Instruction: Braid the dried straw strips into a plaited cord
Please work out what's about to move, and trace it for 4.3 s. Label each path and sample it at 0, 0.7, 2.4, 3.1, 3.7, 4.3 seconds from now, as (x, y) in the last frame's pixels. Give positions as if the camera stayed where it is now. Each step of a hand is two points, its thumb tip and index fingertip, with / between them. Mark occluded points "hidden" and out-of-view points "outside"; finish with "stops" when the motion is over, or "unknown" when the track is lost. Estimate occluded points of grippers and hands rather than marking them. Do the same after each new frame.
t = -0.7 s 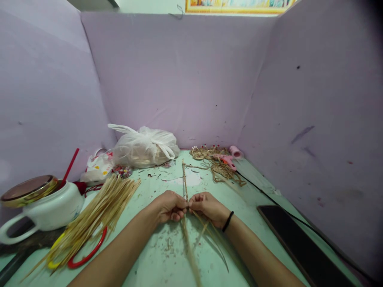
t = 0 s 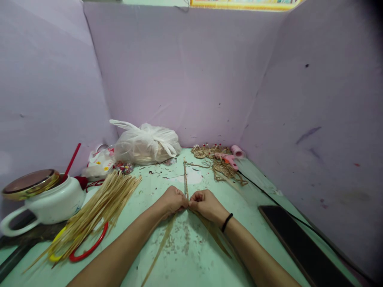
right hand: (191, 206)/(192, 208) (188, 201)/(193, 201) (193, 205)/(193, 205) (192, 206)/(192, 205) (194, 214)/(190, 220) (195, 207)/(195, 211)

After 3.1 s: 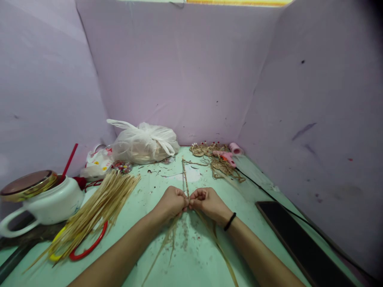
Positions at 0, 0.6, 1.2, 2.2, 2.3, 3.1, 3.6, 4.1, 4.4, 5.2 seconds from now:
left hand: (187, 203)/(189, 207) (188, 204)/(187, 206) (190, 204)/(189, 205) (189, 208)/(186, 215) (185, 199)/(185, 206) (187, 208)/(185, 208) (188, 204)/(185, 206) (186, 207)/(186, 209) (172, 202)/(170, 205) (134, 182)/(134, 183)
right hand: (190, 204)/(190, 203) (192, 212)/(189, 217) (193, 205)/(193, 208) (191, 207)/(191, 208) (190, 206)/(190, 208) (194, 210)/(193, 215) (191, 203)/(194, 208) (191, 206)/(191, 208) (190, 207)/(189, 207) (186, 208)/(187, 209)

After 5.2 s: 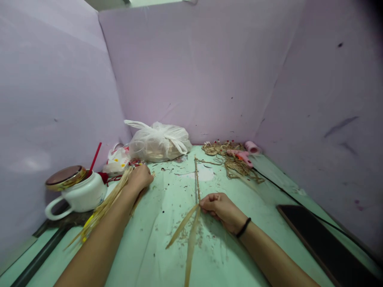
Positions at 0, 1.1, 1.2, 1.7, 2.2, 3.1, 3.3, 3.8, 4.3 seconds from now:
single dried straw strip: hidden (157, 218) (165, 226) (171, 223) (169, 238) (170, 243) (188, 251) hidden hidden
left hand: (149, 178)/(149, 179) (178, 192)/(180, 194) (186, 202)/(188, 204) (192, 204)/(191, 207) (196, 205)/(192, 209) (198, 204)/(193, 206) (200, 206)/(197, 208) (208, 206)/(202, 207) (202, 207)/(199, 209)

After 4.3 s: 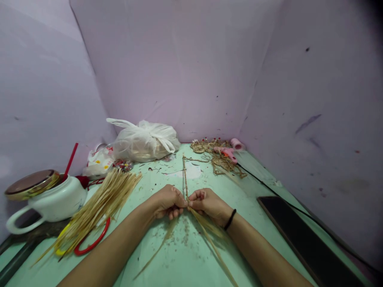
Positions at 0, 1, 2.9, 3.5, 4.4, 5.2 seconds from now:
left hand: (188, 206)/(185, 207) (185, 206)/(183, 206) (188, 214)/(191, 214) (190, 207)/(188, 212) (188, 208)/(186, 209) (184, 211)/(183, 212)
right hand: (188, 206)/(190, 205) (191, 215)/(186, 220) (184, 205)/(188, 209) (182, 208)/(187, 212) (191, 209)/(190, 211) (191, 217)/(188, 223)

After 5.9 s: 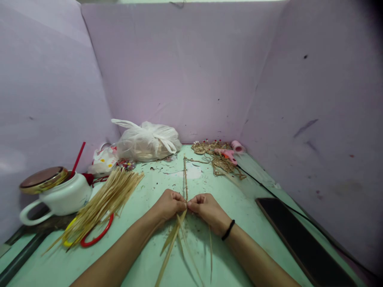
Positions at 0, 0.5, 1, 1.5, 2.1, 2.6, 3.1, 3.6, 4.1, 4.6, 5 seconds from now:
left hand: (186, 208)/(186, 211) (187, 217)/(186, 224) (186, 205)/(189, 210) (187, 210)/(183, 212) (187, 210)/(184, 213) (186, 211)/(185, 214) (185, 219)/(185, 225) (187, 209)/(190, 213) (184, 214)/(181, 215) stops
right hand: (187, 206)/(190, 210) (189, 207)/(191, 209) (188, 210)/(189, 210) (192, 211)/(188, 211) (191, 218)/(188, 223) (188, 210)/(189, 215) (187, 210)/(189, 210) (187, 212)/(190, 213) (192, 215)/(190, 220) (190, 208)/(192, 213) (187, 212)/(188, 216)

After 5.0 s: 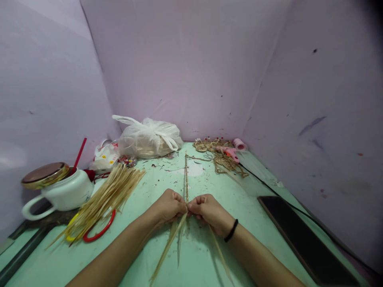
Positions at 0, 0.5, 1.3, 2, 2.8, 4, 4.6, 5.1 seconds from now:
left hand: (185, 212)/(185, 214) (188, 219)/(188, 224) (191, 211)/(191, 213) (187, 213)/(183, 213) (182, 214)/(183, 220) (190, 214)/(189, 217) stops
right hand: (188, 209)/(190, 214) (191, 211)/(190, 209) (191, 212)/(190, 210) (195, 220)/(191, 224) (190, 212)/(191, 215) (191, 215)/(189, 214) (194, 223)/(191, 228) (189, 211)/(192, 215)

